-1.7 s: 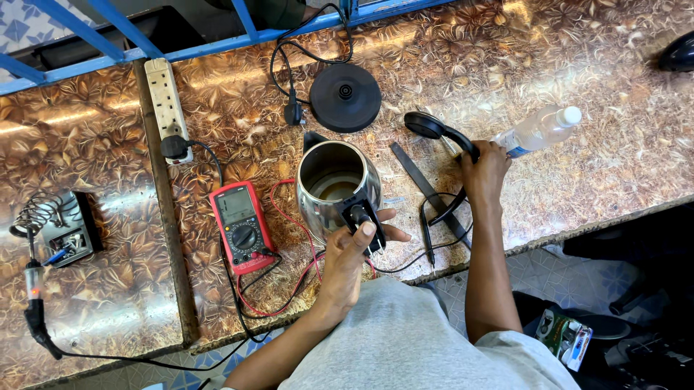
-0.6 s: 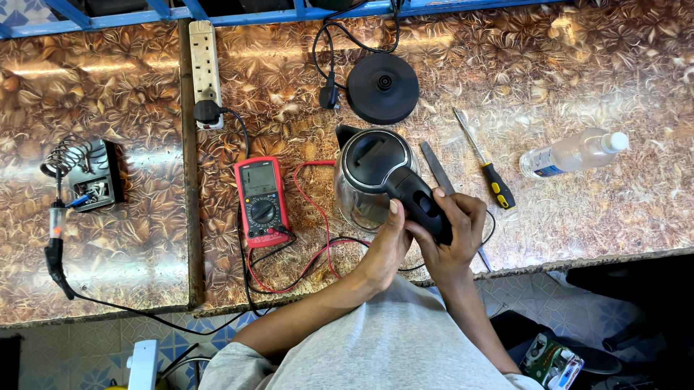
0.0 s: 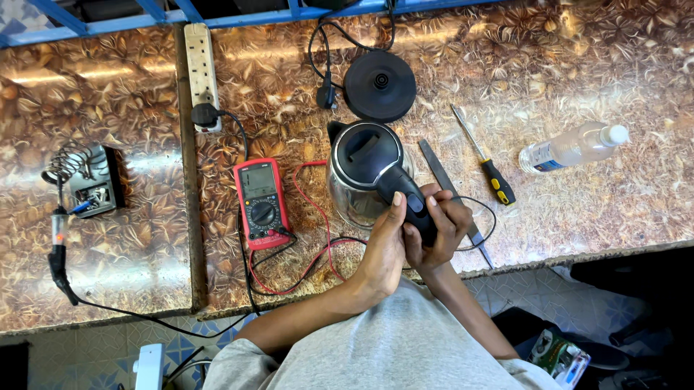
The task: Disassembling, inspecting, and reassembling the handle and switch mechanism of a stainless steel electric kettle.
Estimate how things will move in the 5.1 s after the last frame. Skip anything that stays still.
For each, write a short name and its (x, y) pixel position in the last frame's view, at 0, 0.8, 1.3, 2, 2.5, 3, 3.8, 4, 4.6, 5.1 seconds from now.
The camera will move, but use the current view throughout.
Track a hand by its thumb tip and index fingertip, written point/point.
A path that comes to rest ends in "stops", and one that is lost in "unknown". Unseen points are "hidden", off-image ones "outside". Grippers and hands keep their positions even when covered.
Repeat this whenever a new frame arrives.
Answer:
stainless steel kettle body: (361, 186) (362, 174) (363, 172) (350, 195) (340, 186) (334, 178) (326, 177) (326, 177) (326, 186) (357, 201)
black kettle handle and lid assembly: (393, 182) (376, 175) (375, 172) (360, 164) (343, 156) (337, 139) (327, 139) (327, 139) (327, 150) (375, 157)
left hand: (403, 192)/(435, 184) (422, 210)/(436, 182) (412, 208)/(430, 180) (373, 160)/(385, 141) (332, 138)/(352, 122) (352, 132)/(355, 111) (334, 127)/(340, 110) (334, 126)/(340, 109) (347, 145)/(342, 125) (435, 208)/(426, 174)
right hand: (408, 228)/(431, 200) (435, 234)/(413, 218) (423, 235)/(402, 229) (400, 218)/(386, 190) (379, 207)/(374, 171) (379, 185)/(379, 156) (371, 208)/(378, 163) (373, 207)/(389, 174) (372, 218)/(388, 190) (462, 199)/(440, 174)

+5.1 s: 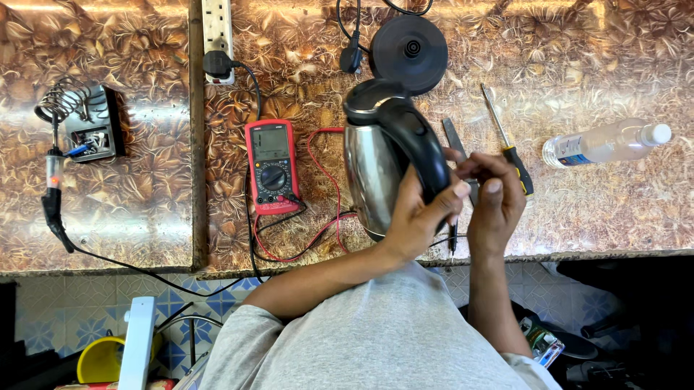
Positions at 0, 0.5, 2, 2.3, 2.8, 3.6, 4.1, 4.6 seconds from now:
stainless steel kettle body: (382, 173) (398, 185) (416, 181) (428, 193) (426, 186) (416, 163) (405, 158) (412, 156)
black kettle handle and lid assembly: (408, 128) (438, 135) (458, 157) (459, 161) (453, 158) (442, 127) (411, 124) (421, 121)
left hand: (467, 190)/(460, 152) (482, 222)/(483, 190) (435, 214)/(455, 198) (453, 200)/(434, 110) (444, 190)/(426, 111) (412, 171)/(423, 151) (407, 176)/(396, 134) (424, 169)/(401, 118)
right hand: (497, 182)/(472, 154) (445, 179)/(463, 133) (451, 180)/(489, 153) (451, 185)/(488, 156) (445, 180)/(482, 152) (471, 158)/(462, 112) (425, 171)/(427, 132) (425, 180)/(432, 132)

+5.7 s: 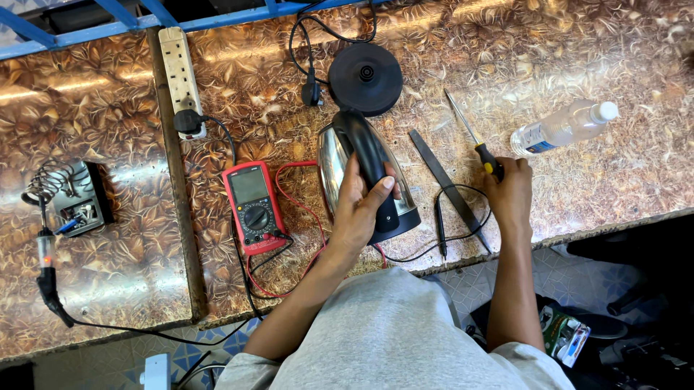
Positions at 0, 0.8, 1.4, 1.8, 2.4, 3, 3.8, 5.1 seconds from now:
black and yellow screwdriver: (481, 149) (548, 213) (504, 191) (493, 197) (449, 168) (449, 184) (448, 202) (582, 216)
right hand: (488, 175)/(500, 162) (651, 216)/(623, 214) (575, 183)/(559, 166) (549, 198)/(540, 165) (468, 173)/(429, 133) (448, 186)/(460, 145) (452, 218)/(458, 174) (586, 201)/(582, 188)

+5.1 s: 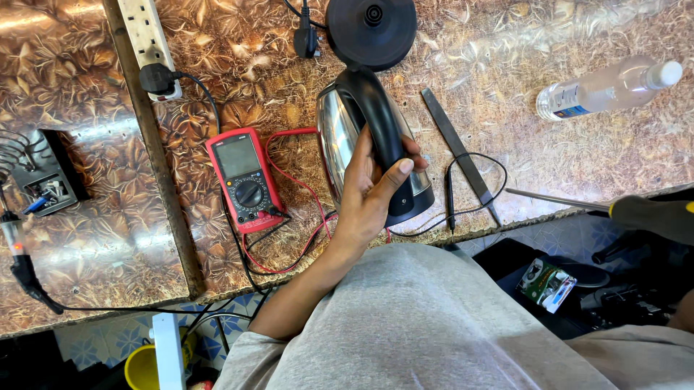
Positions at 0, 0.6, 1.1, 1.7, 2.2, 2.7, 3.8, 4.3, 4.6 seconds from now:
stainless steel kettle body: (367, 149) (368, 142) (363, 144) (355, 149) (359, 145) (363, 140) (362, 138) stops
black kettle handle and lid assembly: (375, 114) (376, 110) (367, 111) (355, 121) (358, 119) (358, 115) (360, 112) stops
black and yellow screwdriver: (627, 211) (434, 201) (426, 207) (426, 220) (424, 217) (450, 212) (434, 220) stops
left hand: (408, 162)/(387, 114) (410, 161)/(390, 114) (408, 182)/(384, 112) (396, 185)/(361, 118) (399, 184)/(365, 118) (400, 183)/(366, 117) (400, 178)/(367, 114) (406, 175)/(374, 113) (410, 171)/(375, 111)
right hand: (642, 201)/(639, 184) (404, 214)/(408, 176) (400, 212)/(404, 181) (397, 207)/(406, 200) (396, 204)/(402, 201) (414, 202)/(420, 203) (403, 215)/(407, 212) (400, 209)/(405, 208) (399, 208)/(404, 206)

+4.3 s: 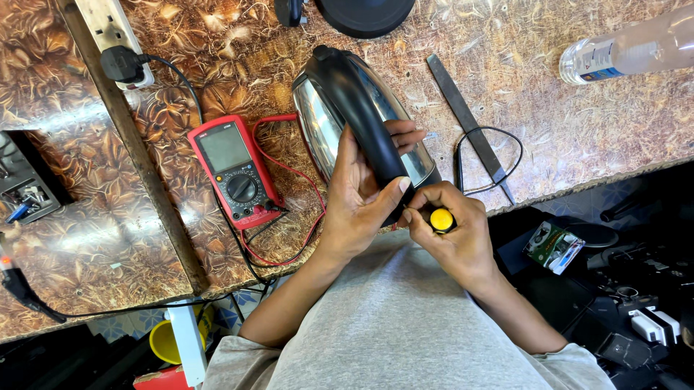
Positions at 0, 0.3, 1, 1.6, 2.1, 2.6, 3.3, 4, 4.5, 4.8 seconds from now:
stainless steel kettle body: (360, 130) (358, 130) (349, 129) (359, 141) (364, 144) (361, 142) (354, 135) (350, 130) (355, 136) (360, 140)
black and yellow screwdriver: (441, 220) (441, 219) (443, 213) (447, 59) (471, 91) (436, 181) (437, 189) (424, 192) (441, 200) (448, 203)
left hand: (411, 177)/(371, 103) (416, 174)/(372, 101) (409, 172)/(361, 101) (400, 185)/(370, 114) (407, 184)/(383, 117) (404, 182)/(383, 101) (377, 93)/(395, 77) (381, 106)/(381, 88) (388, 111)/(379, 93) (398, 116)/(391, 97)
right hand: (405, 210)/(411, 208) (404, 209)/(409, 207) (404, 209)/(412, 209) (435, 63)/(439, 60) (439, 89)/(447, 93) (394, 203)/(400, 182) (397, 205)/(397, 181) (383, 209)/(392, 169) (405, 211)/(409, 177) (409, 213)/(416, 181)

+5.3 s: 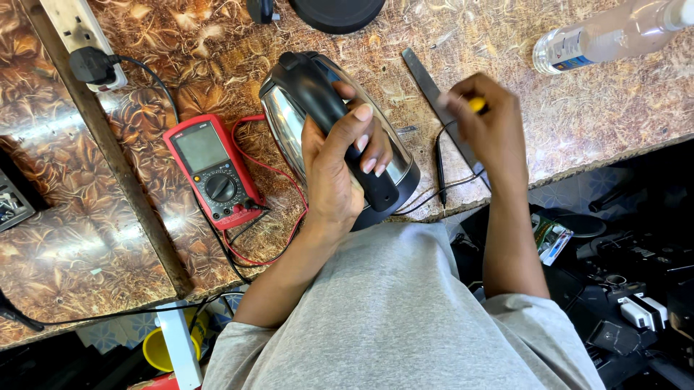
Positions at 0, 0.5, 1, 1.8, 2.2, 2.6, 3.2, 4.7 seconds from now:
stainless steel kettle body: (336, 136) (331, 149) (335, 156) (329, 155) (327, 154) (327, 156) (324, 156) (318, 165)
black kettle handle and lid assembly: (323, 104) (318, 111) (319, 117) (315, 117) (314, 118) (312, 120) (310, 121) (303, 127)
black and yellow screwdriver: (475, 105) (442, 51) (444, 68) (434, 211) (430, 216) (419, 229) (416, 231) (530, 254)
left hand: (366, 113)/(355, 96) (357, 117)/(347, 99) (362, 121)/(350, 105) (361, 122)/(346, 98) (361, 121)/(345, 97) (359, 123)/(342, 100) (359, 124)/(341, 101) (346, 127)/(334, 112)
right hand: (436, 98)/(450, 105) (436, 49)/(435, 47) (443, 75)/(442, 69) (392, 211)/(390, 202) (390, 205)/(390, 199) (391, 203)/(388, 202) (390, 205)/(386, 205) outside/(649, 331)

